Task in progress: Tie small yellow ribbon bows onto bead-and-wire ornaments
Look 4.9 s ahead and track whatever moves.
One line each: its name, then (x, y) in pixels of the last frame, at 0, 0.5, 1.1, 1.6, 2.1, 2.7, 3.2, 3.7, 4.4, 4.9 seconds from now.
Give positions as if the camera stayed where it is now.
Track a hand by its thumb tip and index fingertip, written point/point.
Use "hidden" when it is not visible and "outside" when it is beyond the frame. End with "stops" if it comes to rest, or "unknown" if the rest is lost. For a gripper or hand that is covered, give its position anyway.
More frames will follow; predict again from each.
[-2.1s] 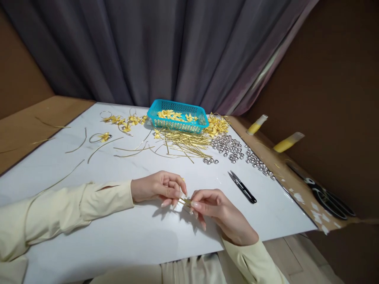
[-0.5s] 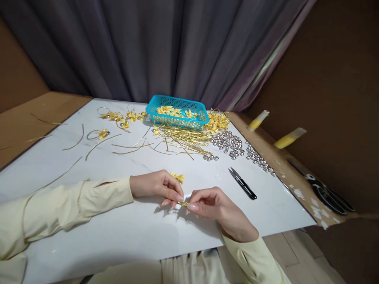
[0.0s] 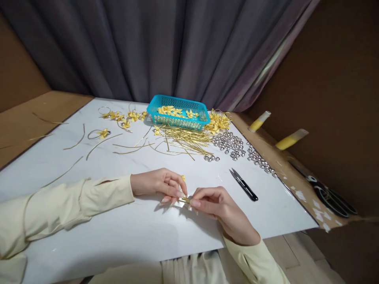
thin gold wire loop: (185, 200) (184, 203) (184, 204) (183, 206) (182, 205) (184, 205) (182, 211) (184, 209) (185, 190) (188, 177)
left hand: (184, 197)/(186, 196) (184, 203)/(184, 207) (184, 203)/(183, 208) (184, 205)/(182, 211) (184, 203)/(181, 208) (185, 205)/(183, 207) (182, 216)/(180, 214) (184, 214)/(179, 212) (183, 190)/(186, 196) (173, 171)/(173, 163)
right hand: (191, 202)/(192, 209) (188, 205)/(190, 211) (189, 209)/(190, 213) (185, 204)/(185, 214) (183, 206)/(185, 211) (186, 206)/(187, 212) (185, 212)/(185, 218) (180, 215)/(183, 216) (197, 191)/(185, 194) (197, 176)/(193, 184)

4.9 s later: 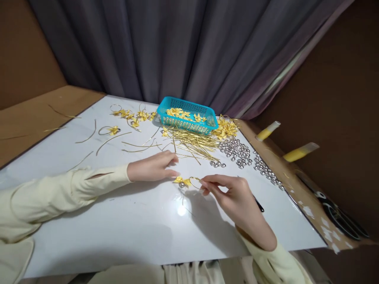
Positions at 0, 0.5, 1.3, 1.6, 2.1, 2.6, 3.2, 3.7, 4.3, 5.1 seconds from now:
small yellow ribbon bow with silver bead: (182, 182) (187, 182) (190, 177) (191, 178) (189, 175) (189, 174) (189, 176) (189, 175) (188, 179) (189, 183)
thin gold wire loop: (195, 181) (188, 188) (188, 184) (187, 185) (189, 180) (190, 179) (190, 179) (191, 178) (190, 181) (187, 187)
left hand: (180, 174)/(179, 166) (183, 180)/(180, 182) (185, 177)/(186, 181) (189, 177)/(187, 181) (189, 180)/(188, 177) (191, 181)/(190, 178) (190, 175)/(189, 178) (191, 179)/(190, 180) (188, 184)/(189, 182) (189, 183)/(187, 186)
right hand: (205, 182)/(200, 189) (197, 179)/(199, 189) (195, 177)/(193, 181) (195, 176)/(193, 181) (197, 177)/(193, 182) (200, 176)/(192, 180) (200, 175)/(193, 180) (200, 177)/(193, 182) (202, 183)/(192, 186) (200, 182)/(190, 186)

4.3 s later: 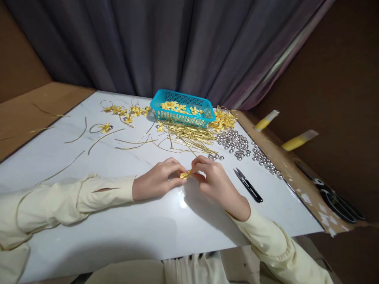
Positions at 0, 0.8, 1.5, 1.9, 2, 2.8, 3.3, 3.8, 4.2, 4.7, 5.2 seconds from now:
thin gold wire loop: (188, 176) (185, 182) (184, 183) (184, 178) (184, 178) (185, 186) (186, 184) (184, 186) (184, 186) (184, 185) (186, 181)
left hand: (185, 179)/(186, 177) (187, 178)/(185, 181) (187, 176)/(185, 166) (185, 163)/(182, 167) (186, 166)/(183, 169) (187, 174)/(186, 180) (187, 173)/(188, 180) (189, 176)/(187, 180) (186, 175)/(185, 181) (186, 175)/(185, 182) (188, 183)/(186, 179)

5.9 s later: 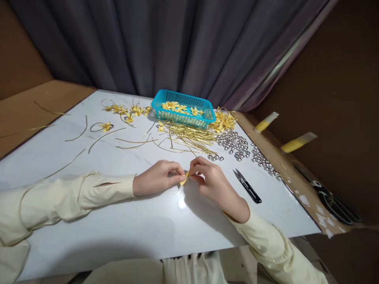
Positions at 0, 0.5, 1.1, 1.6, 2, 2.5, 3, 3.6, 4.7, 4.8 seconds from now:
small yellow ribbon bow with silver bead: (184, 179) (186, 177) (184, 179) (183, 183) (184, 182) (183, 183) (184, 168) (184, 170) (187, 168) (187, 163)
left hand: (186, 177)/(184, 182) (189, 177)/(185, 180) (188, 179)/(185, 183) (187, 182)/(185, 186) (186, 187)/(185, 186) (187, 181)/(185, 185) (186, 169)/(186, 173) (189, 172)/(185, 175) (185, 167)/(185, 170) (186, 164)/(185, 169)
right hand: (200, 179)/(190, 182) (194, 175)/(192, 176) (191, 177)/(191, 181) (194, 180)/(190, 185) (196, 180)/(190, 185) (196, 180)/(190, 185) (188, 176)/(188, 172) (190, 175)/(195, 173) (196, 169)/(199, 175) (196, 170)/(200, 177)

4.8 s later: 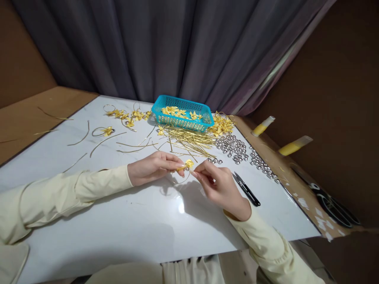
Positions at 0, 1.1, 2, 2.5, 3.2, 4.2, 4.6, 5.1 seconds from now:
small yellow ribbon bow with silver bead: (186, 166) (186, 172) (187, 173) (185, 177) (185, 170) (183, 177) (183, 177) (182, 174)
left hand: (184, 167)/(184, 172) (186, 174)/(186, 178) (186, 174)/(187, 177) (188, 179)/(185, 180) (188, 171)/(185, 175) (187, 178)/(182, 180) stops
right hand: (194, 173)/(199, 180) (194, 169)/(194, 176) (191, 172)/(200, 178) (187, 175)/(192, 182) (194, 162)/(193, 170) (188, 182)/(189, 176) (198, 182)/(185, 178) (194, 176)/(185, 174)

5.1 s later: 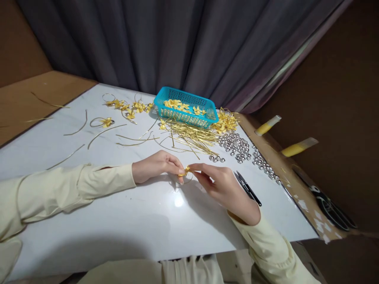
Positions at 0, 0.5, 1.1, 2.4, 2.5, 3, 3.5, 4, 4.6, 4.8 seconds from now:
small yellow ribbon bow with silver bead: (185, 171) (184, 175) (187, 174) (186, 152) (186, 151) (189, 157) (190, 158) (191, 162) stops
thin gold wire loop: (188, 176) (181, 183) (191, 177) (188, 160) (187, 158) (189, 165) (189, 167) (190, 170) stops
left hand: (188, 174)/(186, 177) (189, 177)/(187, 180) (187, 175)/(185, 177) (185, 154)/(186, 158) (185, 154)/(185, 157) (186, 159)/(187, 161) (187, 161)/(186, 165) (187, 165)/(187, 169) stops
right hand: (197, 174)/(187, 172) (189, 172)/(188, 178) (195, 172)/(189, 178) (202, 169)/(202, 165) (205, 172)/(209, 168) (218, 181)/(201, 178) (209, 165)/(200, 172) (205, 160)/(206, 162) (219, 155)/(214, 156) (202, 162)/(201, 164)

